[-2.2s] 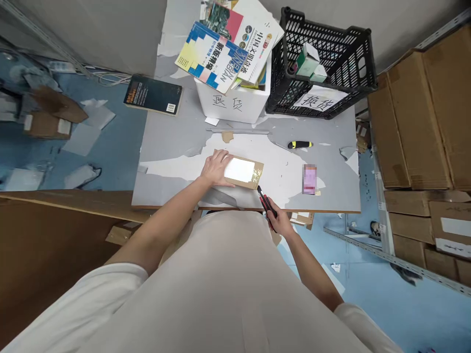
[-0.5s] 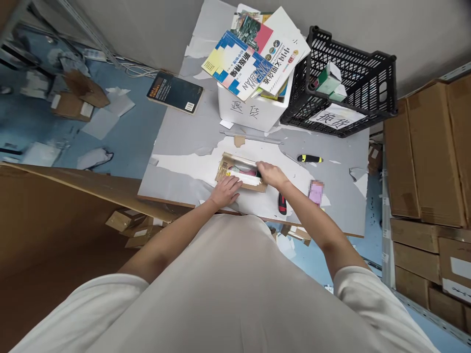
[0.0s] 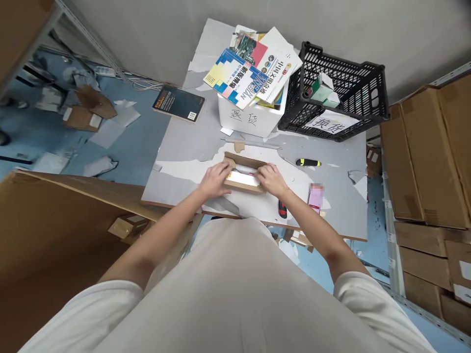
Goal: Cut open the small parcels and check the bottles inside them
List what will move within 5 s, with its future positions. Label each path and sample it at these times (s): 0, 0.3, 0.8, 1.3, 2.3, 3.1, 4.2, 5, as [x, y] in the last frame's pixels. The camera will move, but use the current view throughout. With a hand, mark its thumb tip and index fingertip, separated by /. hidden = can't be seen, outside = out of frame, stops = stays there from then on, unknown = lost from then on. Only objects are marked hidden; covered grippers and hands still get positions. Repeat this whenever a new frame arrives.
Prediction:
small brown cardboard parcel with white label: [244, 175] [245, 176] [247, 177] [250, 173] [247, 177] [246, 177] [249, 174] [254, 157]
green and white bottle box: [247, 175] [247, 175] [247, 175] [247, 175] [244, 173] [246, 172] [248, 164] [255, 196]
left hand: [231, 193]/[234, 170] [223, 188]/[228, 163] [221, 183]/[229, 163] [239, 185]/[234, 180] [233, 194]/[225, 164] [233, 194]/[225, 163] [236, 195]/[232, 166] [239, 180]/[237, 154]
right hand: [258, 178]/[255, 173] [256, 194]/[256, 184] [266, 195]/[264, 195] [264, 183]/[264, 182] [264, 179]/[263, 175] [264, 181]/[262, 169] [256, 171]/[256, 160] [258, 207]/[255, 197]

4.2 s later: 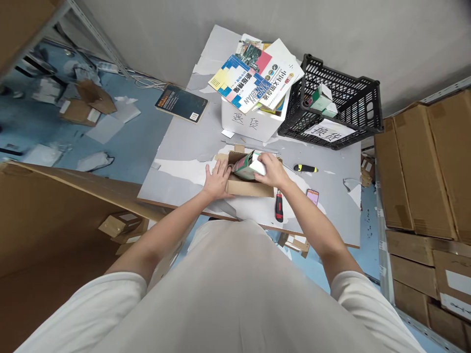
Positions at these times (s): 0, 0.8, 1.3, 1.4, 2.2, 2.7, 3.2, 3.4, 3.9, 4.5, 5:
small brown cardboard parcel with white label: [248, 176] [254, 159] [253, 152] stops
green and white bottle box: [248, 166] [253, 198] [256, 202] [257, 203] [258, 200] [256, 200] [256, 200] [262, 197] [258, 203] [272, 207] [272, 207]
light green bottle: hidden hidden hidden hidden [257, 201] [256, 200] [258, 200] [273, 200] [290, 182] [288, 166] [288, 168]
left hand: [234, 196]/[232, 168] [238, 181]/[237, 155] [255, 196]/[252, 187] [258, 199]/[253, 188] [255, 215]/[255, 185] [256, 210]/[262, 185] [255, 208]/[258, 180] [257, 209]/[257, 178] [259, 216]/[256, 175] [267, 204]/[259, 178] [254, 187]/[266, 184]
right hand: [255, 173]/[256, 162] [255, 209]/[253, 199] [262, 201]/[256, 194] [261, 203]/[257, 192] [269, 192]/[265, 190] [255, 203]/[262, 197] [261, 204]/[264, 196] [278, 207]/[279, 197] [329, 172]/[322, 153] [329, 142]/[310, 128] [323, 147]/[312, 131]

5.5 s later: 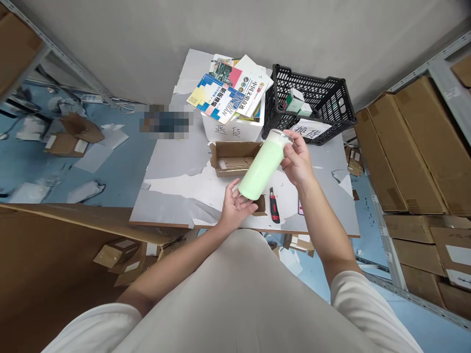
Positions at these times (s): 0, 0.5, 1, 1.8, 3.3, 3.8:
green and white bottle box: [258, 206] [258, 206] [258, 206] [258, 206] [247, 203] [249, 204]
light green bottle: [264, 165] [263, 173] [262, 174] [266, 180] [246, 202] hidden
left hand: [254, 204]/[240, 180] [236, 193]/[252, 191] [239, 201]/[247, 190] [226, 190]/[249, 188] [249, 215]/[247, 186] [251, 217]/[249, 195]
right hand: [287, 146]/[282, 133] [284, 150]/[280, 140] [293, 155]/[282, 145] [288, 181]/[285, 149] [250, 224]/[243, 204] [251, 210]/[248, 200]

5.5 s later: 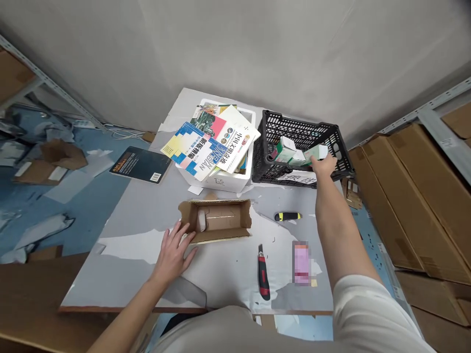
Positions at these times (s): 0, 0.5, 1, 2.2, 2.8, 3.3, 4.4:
small brown cardboard parcel with white label: [217, 221] [217, 221] [218, 221] [223, 243] [224, 249] [251, 282] outside
left hand: [193, 246]/[196, 235] [195, 239]/[198, 223] [200, 242]/[196, 228] [197, 269]/[194, 248] [197, 277]/[197, 256] [209, 306]/[208, 276] outside
right hand: [312, 156]/[319, 156] [306, 160]/[322, 152] [243, 233]/[246, 224] [239, 272]/[248, 259] [237, 283]/[245, 266] [265, 346]/[272, 329] outside

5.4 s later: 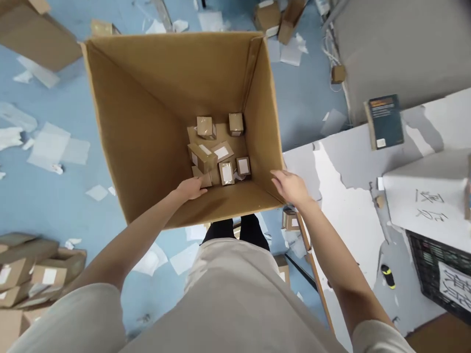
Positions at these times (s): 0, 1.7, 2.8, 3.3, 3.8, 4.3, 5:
long taped parcel with two white labels: [202, 157] [197, 161] [199, 174] stops
small taped parcel with white labels: [227, 173] [227, 173] [227, 173] [225, 171] [226, 167] [227, 162] [227, 160]
left hand: [206, 191]/[205, 180] [201, 173]/[199, 177] [194, 180]/[190, 182] [195, 180]/[188, 181] unknown
right hand: [274, 181]/[270, 174] [201, 158]/[200, 149] [211, 165]/[213, 167] [225, 170]/[223, 161] unknown

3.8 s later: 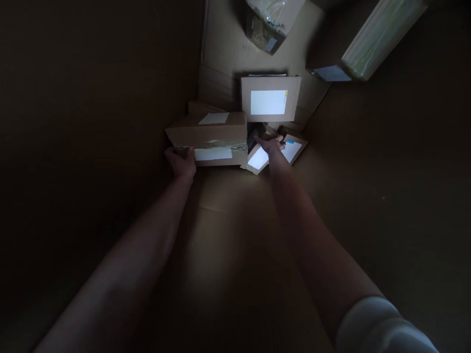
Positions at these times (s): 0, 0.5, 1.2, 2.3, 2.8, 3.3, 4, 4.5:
long taped parcel with two white labels: [209, 141] [209, 139] [209, 139] [208, 147] stops
small taped parcel with white labels: [270, 155] [288, 161] [291, 160] [285, 162] stops
brown taped parcel with white labels: [270, 99] [270, 99] [270, 99] [271, 103] [273, 120] [277, 116] [283, 119] [293, 114]

